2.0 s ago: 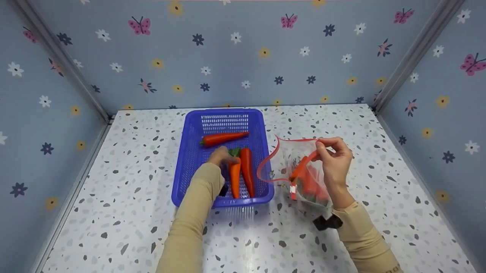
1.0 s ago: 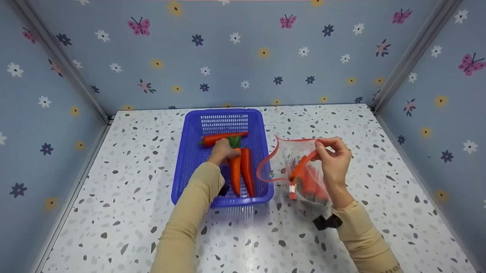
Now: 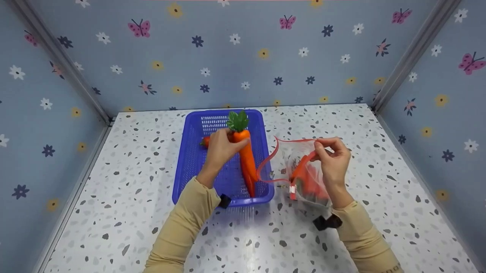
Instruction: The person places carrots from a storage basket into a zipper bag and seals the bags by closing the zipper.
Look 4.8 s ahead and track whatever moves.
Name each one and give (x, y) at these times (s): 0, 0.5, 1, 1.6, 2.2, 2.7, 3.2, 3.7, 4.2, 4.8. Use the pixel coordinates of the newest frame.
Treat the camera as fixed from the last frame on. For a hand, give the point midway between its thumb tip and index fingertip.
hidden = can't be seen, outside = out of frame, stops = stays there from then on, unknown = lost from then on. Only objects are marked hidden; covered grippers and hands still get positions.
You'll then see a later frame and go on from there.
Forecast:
orange carrot with green leaves: (245, 148) (247, 144) (260, 148) (279, 161) (292, 175) (287, 177) (283, 178) stops
left hand: (238, 134) (239, 128) (252, 133) (271, 149) (280, 158) (274, 159) (261, 158) (248, 159) (243, 163) (244, 175)

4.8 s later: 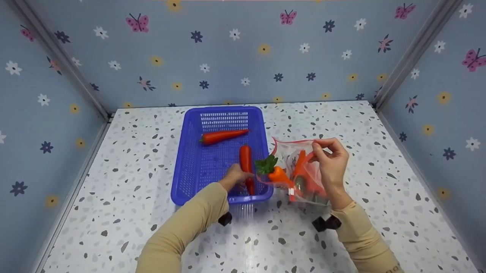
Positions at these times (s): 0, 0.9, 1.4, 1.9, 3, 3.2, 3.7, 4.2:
orange carrot with green leaves: (279, 176) (279, 176) (279, 176) (279, 176) (279, 176) (279, 176) (280, 172) (281, 165)
long red chili pepper: (246, 167) (247, 165) (247, 165) (245, 157) hidden hidden hidden hidden
clear cartoon-print bag with red zipper: (301, 171) (301, 172) (301, 172) (301, 173) (301, 172) (301, 172) (302, 168) (301, 159)
right hand: (309, 139) (308, 139) (309, 140) (308, 139) (309, 139) (309, 138) (309, 131) (309, 119)

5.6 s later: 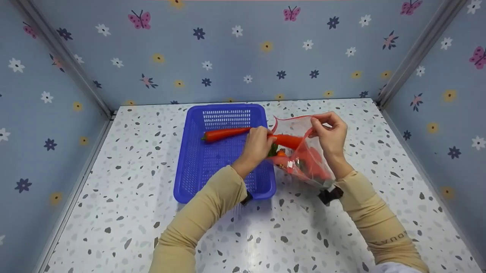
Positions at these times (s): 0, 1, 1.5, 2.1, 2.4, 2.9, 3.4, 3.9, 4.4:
long red chili pepper: (289, 141) (283, 149) (283, 149) (283, 150) stops
long red chili pepper: (226, 133) (226, 133) (226, 133) (228, 132) (228, 133) (227, 138) (226, 136) (229, 127) (236, 128)
left hand: (270, 134) (249, 122) (232, 121) (218, 128) (215, 133) (212, 140) (211, 134) (217, 127) (222, 129)

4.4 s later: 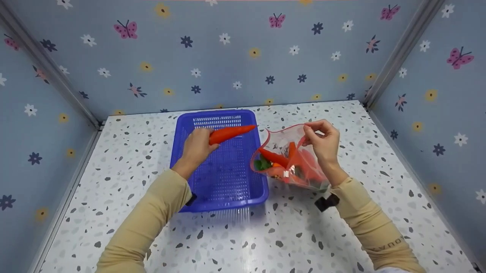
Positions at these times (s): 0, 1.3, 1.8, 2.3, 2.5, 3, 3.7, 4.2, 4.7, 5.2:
orange carrot with green leaves: (275, 171) (275, 171) (276, 172) (276, 172) (276, 172) (278, 172) (279, 185) (278, 192) (290, 186) hidden
long red chili pepper: (275, 158) (276, 160) (280, 162) (282, 162) (282, 163) (277, 166) (269, 170) (268, 177) (280, 167) (282, 153)
long red chili pepper: (225, 134) (259, 148) (271, 156) (278, 152) (281, 150) (288, 161) (291, 172) (289, 177) (299, 174) (294, 157)
left hand: (213, 136) (240, 151) (255, 155) (265, 150) (270, 146) (274, 141) (264, 137) (267, 147) (261, 134) (259, 123)
right hand: (301, 122) (299, 122) (299, 123) (300, 123) (299, 123) (302, 121) (304, 121) (302, 124) (306, 124) (335, 130)

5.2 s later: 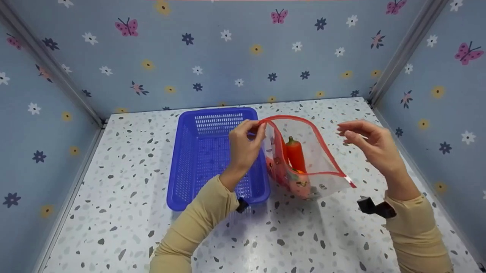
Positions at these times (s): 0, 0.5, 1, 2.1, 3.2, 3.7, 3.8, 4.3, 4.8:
clear cartoon-print bag with red zipper: (301, 159) (301, 160) (299, 160) (312, 165) (309, 169) (309, 170) (310, 170) (311, 167) (314, 165)
left hand: (260, 121) (260, 119) (256, 119) (260, 125) (325, 134) (322, 135) (319, 135) (283, 132) (253, 134)
right hand: (337, 128) (338, 166) (331, 176) (344, 132) (328, 135) (335, 136) (338, 135) (359, 127) (370, 125)

